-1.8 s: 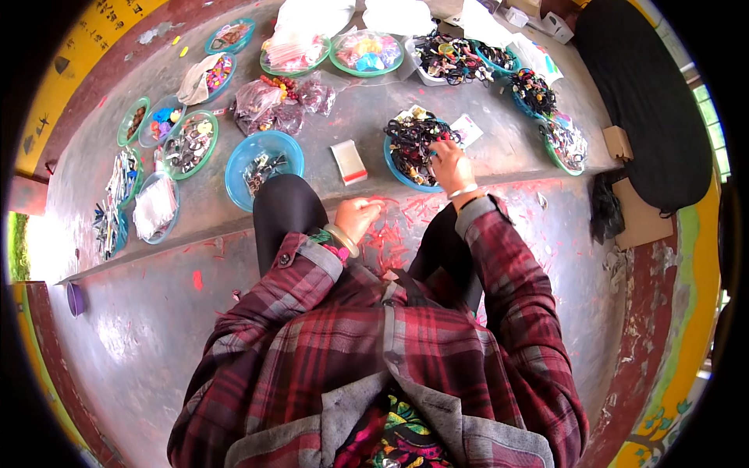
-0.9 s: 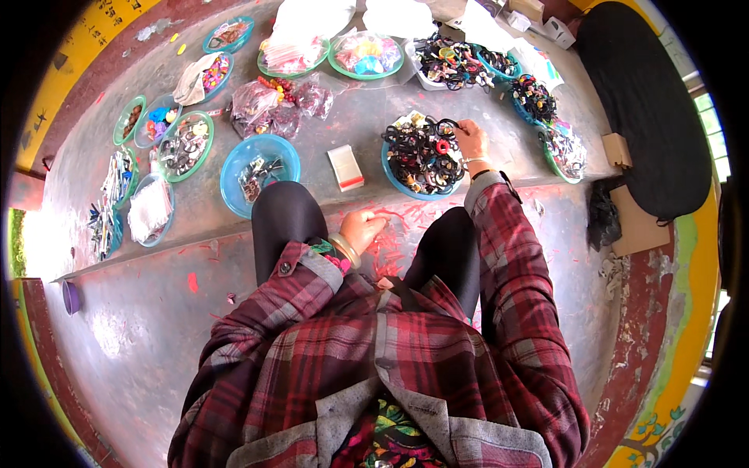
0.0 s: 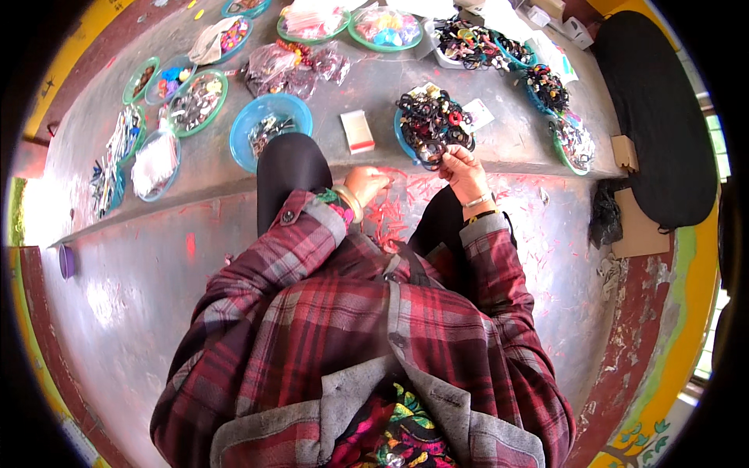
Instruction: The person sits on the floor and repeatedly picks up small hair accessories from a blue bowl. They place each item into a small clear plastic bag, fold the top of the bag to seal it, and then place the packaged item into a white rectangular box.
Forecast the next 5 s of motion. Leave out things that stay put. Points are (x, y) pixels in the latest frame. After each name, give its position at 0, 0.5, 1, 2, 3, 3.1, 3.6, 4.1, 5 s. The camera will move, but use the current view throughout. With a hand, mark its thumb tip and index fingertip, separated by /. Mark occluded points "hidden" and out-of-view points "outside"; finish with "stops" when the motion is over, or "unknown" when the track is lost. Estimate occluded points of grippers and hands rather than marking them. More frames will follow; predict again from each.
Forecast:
black hair tie: (432, 153) (404, 175) (404, 180) (404, 191) stops
small clear plastic bag: (389, 174) (389, 182) (390, 184) (398, 189) stops
left hand: (387, 178)/(390, 178) (387, 183)/(385, 187) (388, 180)/(386, 183) (390, 189)/(401, 185) (393, 188)/(394, 195) (393, 190)/(396, 196) (396, 188)/(404, 192) (395, 178)/(403, 183) (395, 185)/(399, 188)
right hand: (447, 154)/(448, 152) (416, 176)/(415, 170) (417, 179)/(412, 170) (419, 184)/(413, 182) (411, 183)/(409, 179) (411, 185)/(408, 181) (409, 188)/(406, 184) (423, 184)/(409, 175) (417, 184)/(415, 175)

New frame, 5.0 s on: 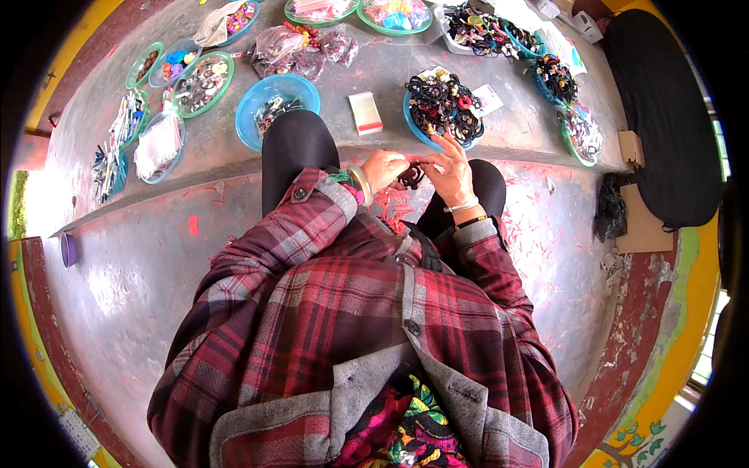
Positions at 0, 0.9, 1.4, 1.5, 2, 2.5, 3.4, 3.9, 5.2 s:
left hand: (405, 166)/(408, 169) (406, 157)/(415, 162) (406, 157)/(415, 161) (406, 157)/(416, 161) (405, 156)/(417, 160) (409, 160)/(415, 160) (403, 150)/(412, 152) (400, 150)/(407, 152) (405, 176)/(408, 180)
right hand: (428, 165)/(426, 157) (425, 171)/(417, 161) (419, 177)/(415, 162) (418, 178)/(414, 165) (418, 175)/(416, 170) (421, 165)/(427, 160) (425, 158)/(422, 160) (434, 155)/(434, 154) (412, 175)/(416, 174)

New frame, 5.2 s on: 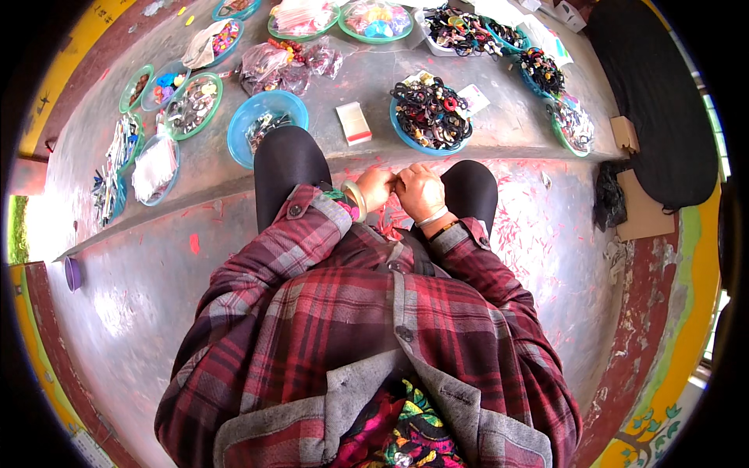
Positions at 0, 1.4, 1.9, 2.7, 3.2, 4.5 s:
left hand: (395, 183)/(399, 187) (395, 183)/(400, 180) (396, 177)/(400, 175) (390, 159)/(395, 159) (396, 156)/(402, 160) (386, 162)/(391, 165)
right hand: (402, 181)/(406, 180) (403, 178)/(406, 178) (405, 175)/(406, 172) (441, 154)/(442, 151) (524, 233)/(525, 233) (537, 219)/(516, 204)

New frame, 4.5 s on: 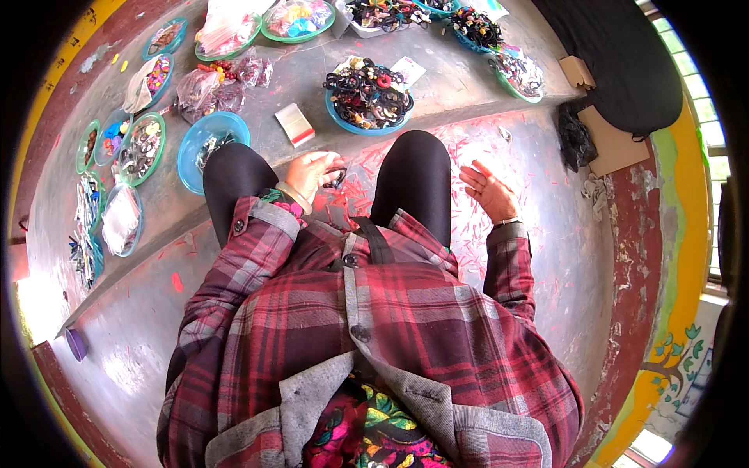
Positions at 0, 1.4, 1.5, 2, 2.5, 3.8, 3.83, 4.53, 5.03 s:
black hair tie: (335, 177) (343, 178) (345, 178) (348, 182) stops
small clear plastic bag: (336, 174) (342, 175) (345, 174) (347, 178) (351, 179) stops
left hand: (329, 155)/(336, 156) (331, 153)/(341, 155) (331, 151)/(342, 154) (333, 158)/(343, 159) (339, 162)/(348, 163) stops
right hand: (498, 173)/(474, 163) (496, 169)/(488, 168) (462, 150)/(455, 146) (357, 164)/(357, 164) (361, 165)/(359, 162) (369, 155)/(362, 147) (368, 155)/(361, 147) (359, 166)/(360, 165) (364, 163)/(364, 165)

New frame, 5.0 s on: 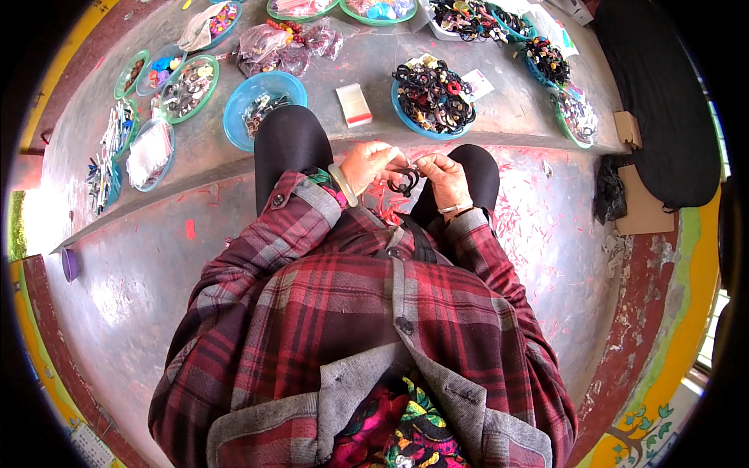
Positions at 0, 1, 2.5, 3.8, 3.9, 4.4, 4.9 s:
black hair tie: (404, 180) (408, 183) (410, 165) (271, 130) hidden hidden hidden
small clear plastic bag: (404, 178) (408, 181) (409, 164) (271, 130) hidden hidden hidden
left hand: (396, 153)/(403, 159) (399, 159)/(402, 164) (389, 150)/(394, 153) (263, 123)/(268, 124) (259, 122)/(263, 122) (285, 68)/(303, 66) (320, 100)/(334, 104)
right hand: (420, 164)/(419, 165) (426, 161)/(426, 164) (426, 158)/(420, 153) (425, 153)/(417, 156) (422, 154)/(415, 157) (392, 172)/(391, 176) (369, 123)/(381, 119)

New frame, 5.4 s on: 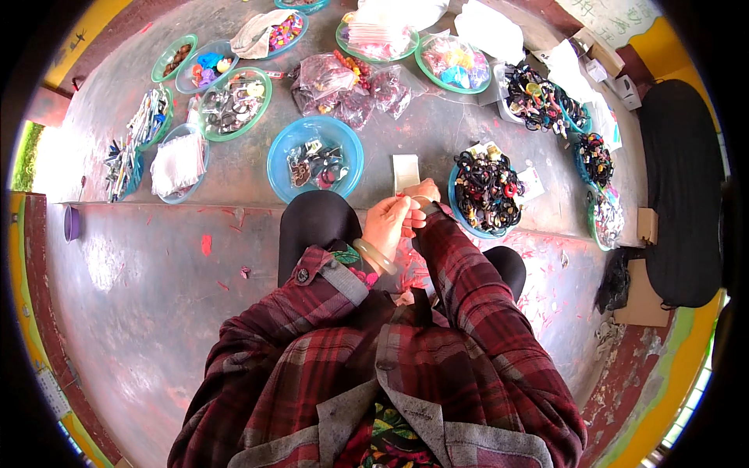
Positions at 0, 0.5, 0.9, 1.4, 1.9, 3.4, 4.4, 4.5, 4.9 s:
stack of clear bags with red strip: (406, 174) (429, 196) (448, 263) (440, 264) (439, 253) (439, 255) (432, 251) (423, 234) (413, 203)
left hand: (406, 198)/(416, 206) (405, 192)/(410, 195) (445, 243)/(454, 240) (437, 244)/(446, 238) (435, 236)/(442, 229) (434, 231)/(447, 231) (424, 218)/(438, 220) (415, 207)/(427, 209) (403, 191)/(408, 193)
right hand: (405, 193)/(423, 186) (438, 200)/(441, 202) (453, 264)/(458, 263) (444, 264)/(450, 269) (460, 259)/(453, 265) (441, 269)/(436, 253) (440, 265)/(433, 269) (442, 264)/(435, 267) (448, 255)/(442, 257)

